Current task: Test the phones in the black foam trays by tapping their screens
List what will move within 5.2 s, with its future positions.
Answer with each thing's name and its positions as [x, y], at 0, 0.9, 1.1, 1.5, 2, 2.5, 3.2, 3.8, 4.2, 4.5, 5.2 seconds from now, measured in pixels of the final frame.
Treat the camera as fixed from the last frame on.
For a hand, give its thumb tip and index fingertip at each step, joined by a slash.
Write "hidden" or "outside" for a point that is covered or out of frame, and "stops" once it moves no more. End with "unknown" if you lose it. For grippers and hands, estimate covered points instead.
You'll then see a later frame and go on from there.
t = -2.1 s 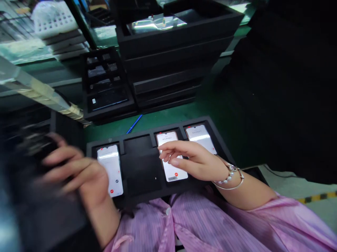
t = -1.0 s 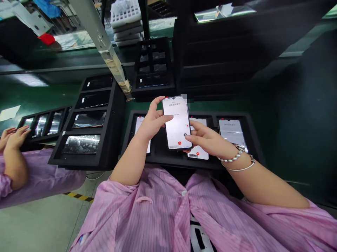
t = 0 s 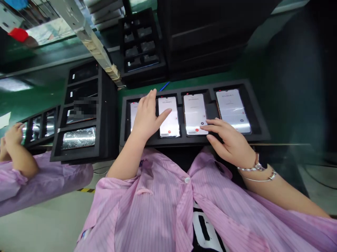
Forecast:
left hand: [170, 110]/[159, 95] [144, 141]/[140, 135] [140, 143]/[139, 136] [171, 146]/[169, 134] [163, 142]/[158, 129] [178, 142]/[174, 127] [144, 141]/[135, 129] [138, 140]/[132, 131] [137, 139]/[126, 125] [133, 138]/[118, 125] [106, 141]/[104, 135]
right hand: [208, 137]/[201, 128] [242, 131]/[238, 126] unknown

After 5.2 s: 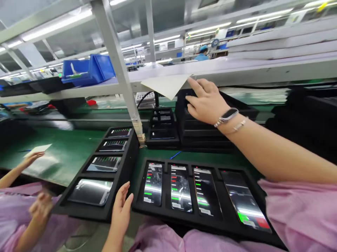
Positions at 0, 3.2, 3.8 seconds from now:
yellow-edged label sheet: [167, 85] [218, 203] [218, 207]
left hand: [130, 194]/[127, 185] outside/[215, 206] [225, 246]/[214, 206]

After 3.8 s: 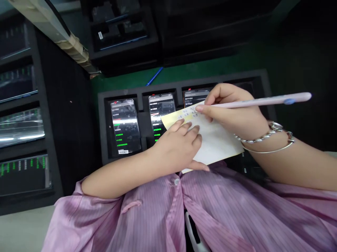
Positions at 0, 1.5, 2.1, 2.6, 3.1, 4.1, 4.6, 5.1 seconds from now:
pale pink pen: [253, 103] [237, 113] [232, 110] [227, 110] stops
left hand: [209, 171]/[198, 135] [212, 183]/[200, 131] [212, 183]/[200, 132] [212, 181]/[200, 131] [212, 179]/[200, 132] stops
right hand: [193, 110]/[209, 107] [189, 114]/[199, 113] [197, 111]/[207, 116] [195, 111]/[204, 116] [196, 111]/[205, 116] [194, 110]/[206, 115] [197, 111]/[207, 114] [201, 110]/[209, 113]

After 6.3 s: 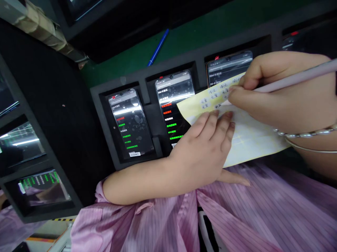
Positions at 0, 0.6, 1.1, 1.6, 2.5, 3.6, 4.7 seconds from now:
yellow-edged label sheet: [232, 124] [233, 124] [248, 131] [230, 123] hidden [185, 187] hidden
pale pink pen: [290, 81] [296, 76] outside hidden hidden outside [211, 136]
left hand: [249, 179]/[231, 122] [249, 181]/[232, 121] [230, 112]/[207, 86] [215, 104]/[191, 94] unknown
right hand: [229, 91]/[248, 95] [238, 89]/[251, 91] [235, 79]/[267, 74] unknown

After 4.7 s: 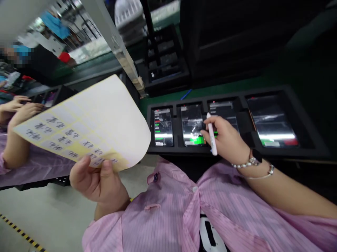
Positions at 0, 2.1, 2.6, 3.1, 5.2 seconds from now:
pale pink pen: [212, 134] hidden outside hidden hidden
left hand: [111, 161]/[89, 160] [271, 196]/[274, 202] unknown

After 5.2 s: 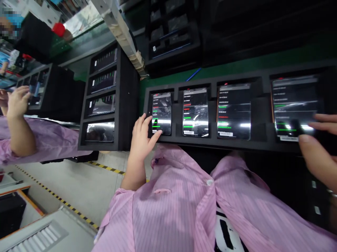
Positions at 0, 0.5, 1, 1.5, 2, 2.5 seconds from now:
left hand: [160, 131]/[152, 117] [192, 124]/[188, 102] [190, 189]/[185, 164] [192, 139]/[185, 119] [192, 120]/[185, 101] [189, 129]/[185, 114]

